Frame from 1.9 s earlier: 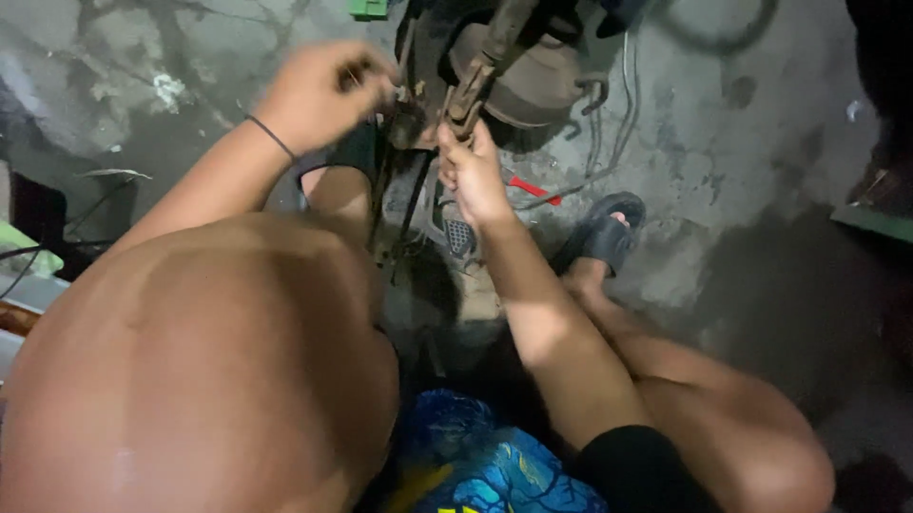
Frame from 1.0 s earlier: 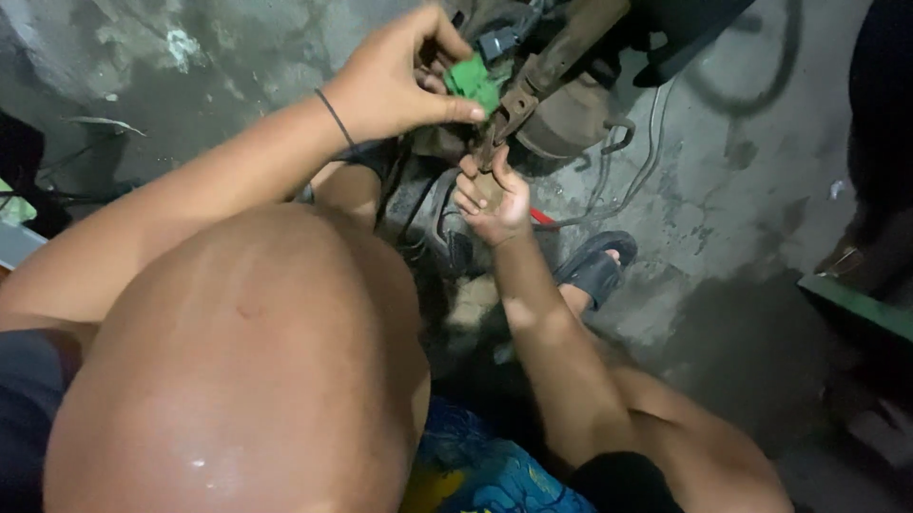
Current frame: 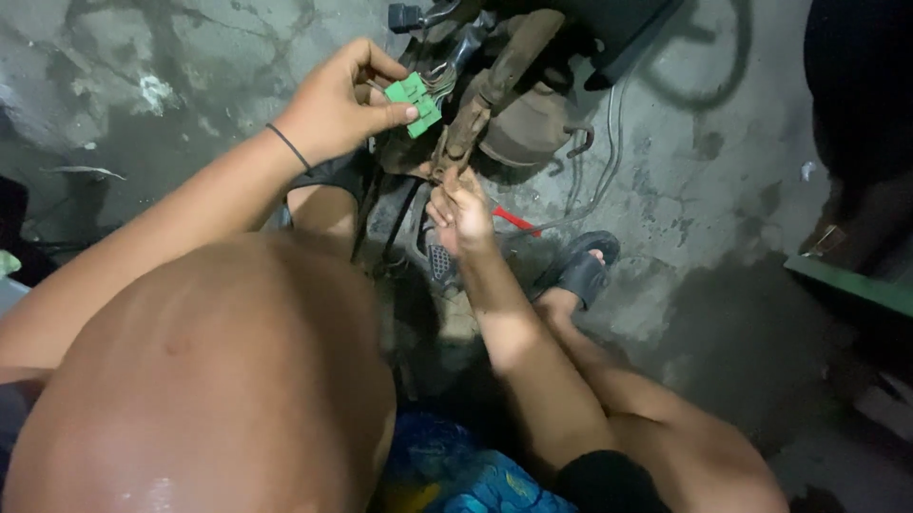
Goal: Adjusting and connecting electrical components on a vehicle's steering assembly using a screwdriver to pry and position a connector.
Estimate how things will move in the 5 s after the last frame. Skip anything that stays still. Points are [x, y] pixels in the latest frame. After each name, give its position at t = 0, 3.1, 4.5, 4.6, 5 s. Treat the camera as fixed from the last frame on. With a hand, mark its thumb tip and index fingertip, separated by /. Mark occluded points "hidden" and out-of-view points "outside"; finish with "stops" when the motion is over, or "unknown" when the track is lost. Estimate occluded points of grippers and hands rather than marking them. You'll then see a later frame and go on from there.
green plastic wire connector: [414, 104] [410, 88] [431, 117] [435, 123] [440, 114]
small piece of brown sandpaper: hidden hidden [705, 55] [752, 18] [527, 122]
left hand: [410, 113]/[396, 81] [402, 92]/[384, 55] [438, 119]/[423, 92] [433, 124]/[425, 98] [439, 139]/[437, 92]
right hand: [445, 176]/[452, 185] outside [650, 121]/[657, 38] [730, 86]/outside [531, 141]/[534, 97]

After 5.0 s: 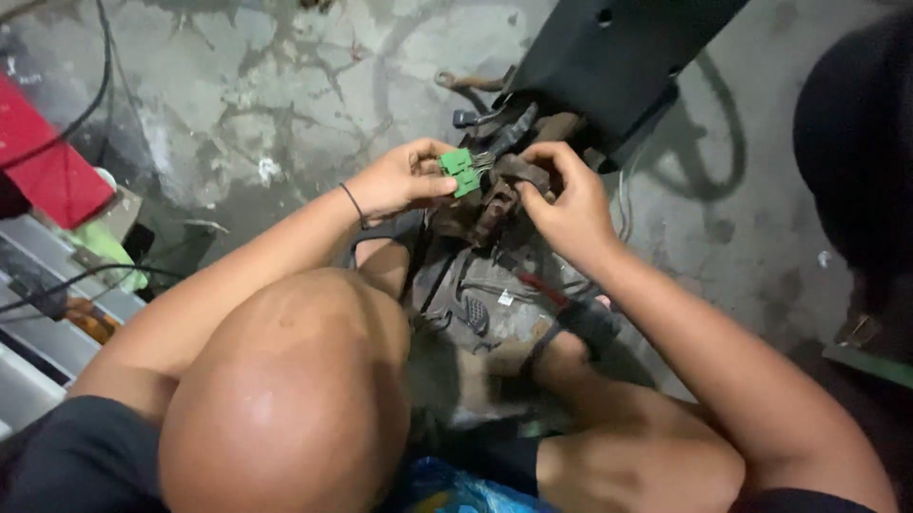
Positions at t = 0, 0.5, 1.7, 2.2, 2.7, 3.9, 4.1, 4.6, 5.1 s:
green plastic wire connector: [459, 171] [471, 184] [459, 177] [451, 166] [448, 163] [506, 143] [506, 140] [511, 146] [516, 151]
small piece of brown sandpaper: [522, 172] [488, 159] [482, 150] [515, 124] [470, 165] [555, 153] [545, 156] [558, 167] [564, 171]
left hand: [459, 190]/[459, 159] [464, 209]/[467, 174] [453, 199]/[462, 169] [446, 171]/[454, 144] [442, 163]/[450, 137] [523, 181]/[516, 141] [527, 178]/[517, 135] [532, 176]/[522, 136] [538, 182]/[527, 140]
right hand: [525, 186]/[526, 154] [495, 177]/[478, 166] [490, 185]/[472, 173] [529, 132]/[517, 112] [464, 188]/[457, 169] [567, 150]/[555, 149] [550, 154]/[540, 146] [547, 165]/[541, 159] [554, 165]/[545, 160]

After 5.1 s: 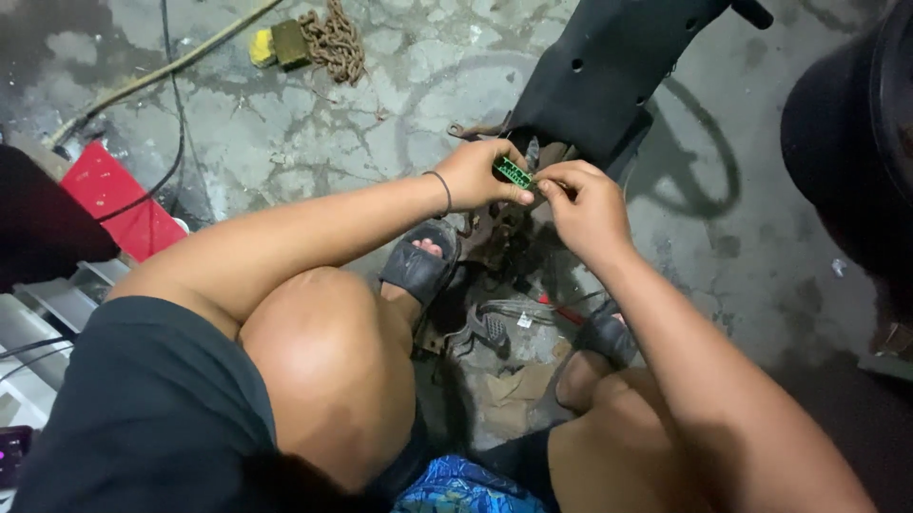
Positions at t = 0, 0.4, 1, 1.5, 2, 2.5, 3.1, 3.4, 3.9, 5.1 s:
green plastic wire connector: [514, 174] [503, 174] [504, 177] [509, 171] [515, 169] [508, 172] [485, 157] [491, 166] [483, 153] [509, 149]
small piece of brown sandpaper: [553, 185] [543, 186] [544, 189] [555, 182] [559, 188] [543, 194] [548, 154] [503, 149] [501, 156] [528, 150]
left hand: [534, 197]/[522, 166] [523, 197]/[512, 165] [528, 202]/[517, 170] [527, 201]/[520, 170] [535, 197]/[528, 166] [527, 197]/[515, 162] [481, 143]/[493, 142] [484, 144]/[498, 143] [476, 135]/[485, 136] [503, 160]/[507, 146]
right hand: [544, 181]/[537, 177] [535, 182]/[529, 178] [539, 192]/[529, 182] [548, 184]/[538, 176] [557, 182]/[546, 176] [538, 191]/[531, 187] [564, 158]/[553, 148] [526, 161]/[508, 135] [499, 179]/[487, 156] [543, 171]/[516, 138]

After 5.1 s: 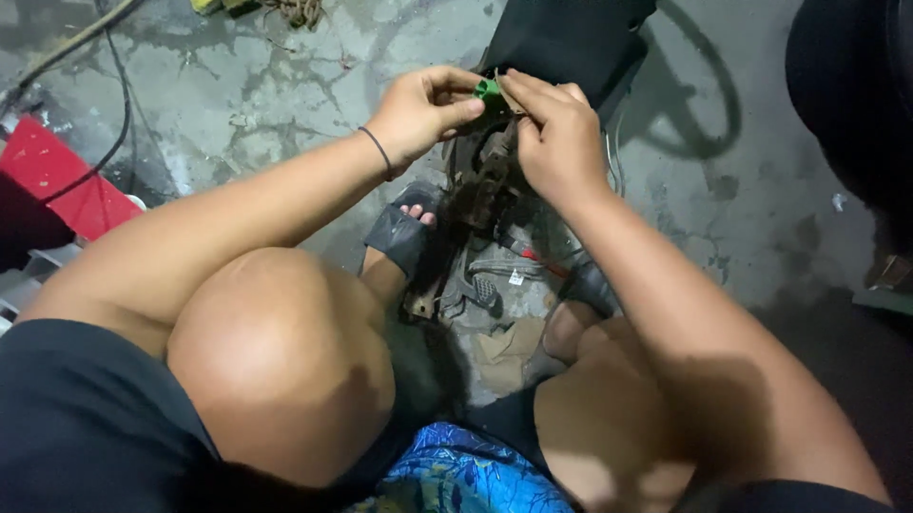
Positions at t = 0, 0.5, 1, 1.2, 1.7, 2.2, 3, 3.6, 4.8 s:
green plastic wire connector: [488, 94] [481, 96] [502, 110] [517, 121] [526, 140] [498, 151] [489, 171] [491, 173] [491, 106]
small piece of brown sandpaper: [508, 94] [497, 105] [577, 84] [598, 87] [563, 142] [523, 153] [512, 141] [503, 132] [559, 86]
left hand: [482, 108]/[486, 91] [479, 113]/[482, 94] [493, 127]/[506, 99] [495, 132]/[520, 112] [507, 146]/[513, 132] [491, 152]/[482, 139] [495, 185]/[498, 146] [498, 182]/[495, 138] [507, 120]/[499, 99]
right hand: [527, 118]/[494, 80] [521, 126]/[490, 81] [587, 90]/[571, 73] [602, 92]/[587, 83] [559, 142]/[542, 131] [538, 156]/[518, 152] [512, 172]/[478, 151] [529, 167]/[492, 146] [571, 99]/[562, 83]

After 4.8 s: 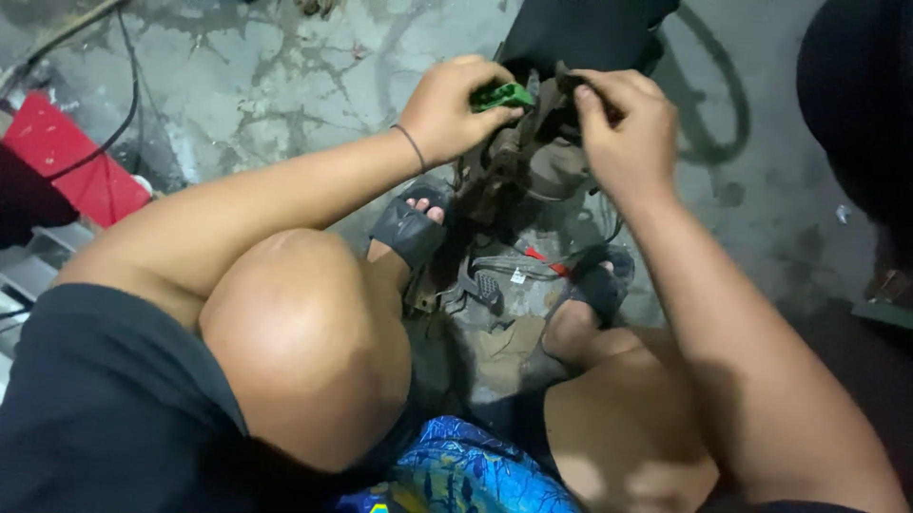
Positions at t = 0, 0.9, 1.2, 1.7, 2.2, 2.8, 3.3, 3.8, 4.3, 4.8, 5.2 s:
green plastic wire connector: [504, 97] [506, 93] [489, 99] [485, 98] [474, 93] [495, 92] [500, 94] [490, 85] [487, 88] [486, 92] [481, 104]
small piece of brown sandpaper: [573, 80] [531, 99] [517, 84] [530, 82] [490, 102] [524, 89] [544, 81] [526, 82] [529, 73] [517, 86] [514, 97]
left hand: [519, 113]/[511, 91] [508, 104]/[503, 95] [489, 87]/[500, 77] [473, 82]/[488, 80] [467, 81]/[488, 75] [489, 85]/[502, 87] [489, 86]/[500, 85] [482, 78]/[496, 77] [477, 79]/[490, 73] [475, 85]/[495, 79] [475, 104]/[490, 95]
right hand: [585, 93]/[577, 77] [556, 124]/[530, 82] [541, 130]/[509, 82] [529, 122]/[501, 96] [522, 137]/[484, 98] [524, 135]/[498, 94] [536, 125]/[514, 87] [521, 119]/[499, 90] [521, 110]/[504, 88] [505, 120]/[492, 101] [502, 133]/[487, 111]

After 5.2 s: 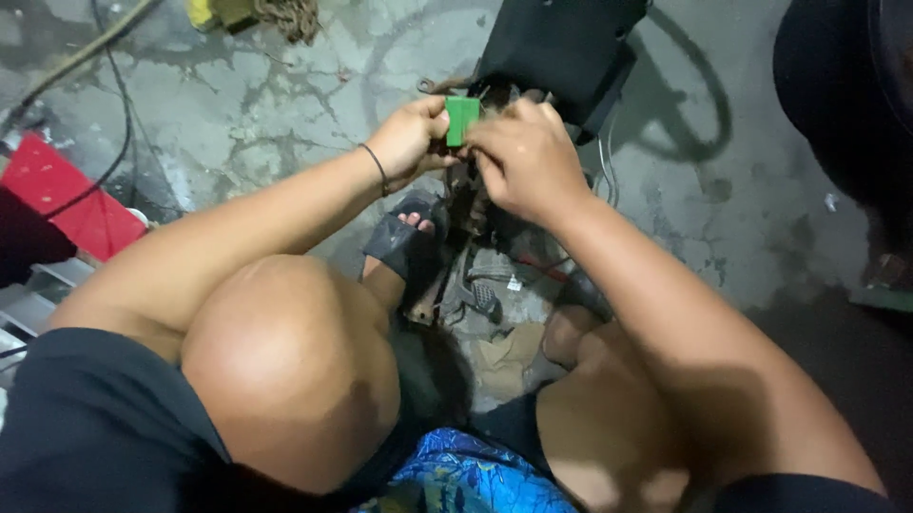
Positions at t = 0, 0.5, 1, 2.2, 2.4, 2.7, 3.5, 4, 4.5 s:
green plastic wire connector: [461, 121] [463, 119] [462, 122] [464, 114] [464, 112] [462, 111] [476, 142] [465, 144] [452, 138]
small piece of brown sandpaper: [491, 114] hidden hidden [491, 102] [490, 105] [491, 94] [490, 114] [487, 139] [476, 117]
left hand: [455, 122]/[469, 112] [453, 121]/[465, 112] [455, 116]/[466, 111] [456, 108]/[470, 104] [453, 106]/[469, 105] [455, 105]/[470, 105] [473, 125]/[472, 115] [471, 150]/[459, 107] [440, 150]/[454, 110]
right hand: [482, 149]/[465, 129] [480, 145]/[467, 134] [478, 146]/[466, 134] [495, 140]/[474, 118] [487, 137]/[475, 118] [492, 133]/[477, 109] [508, 131]/[492, 116] [500, 159]/[485, 145] [501, 136]/[480, 115]

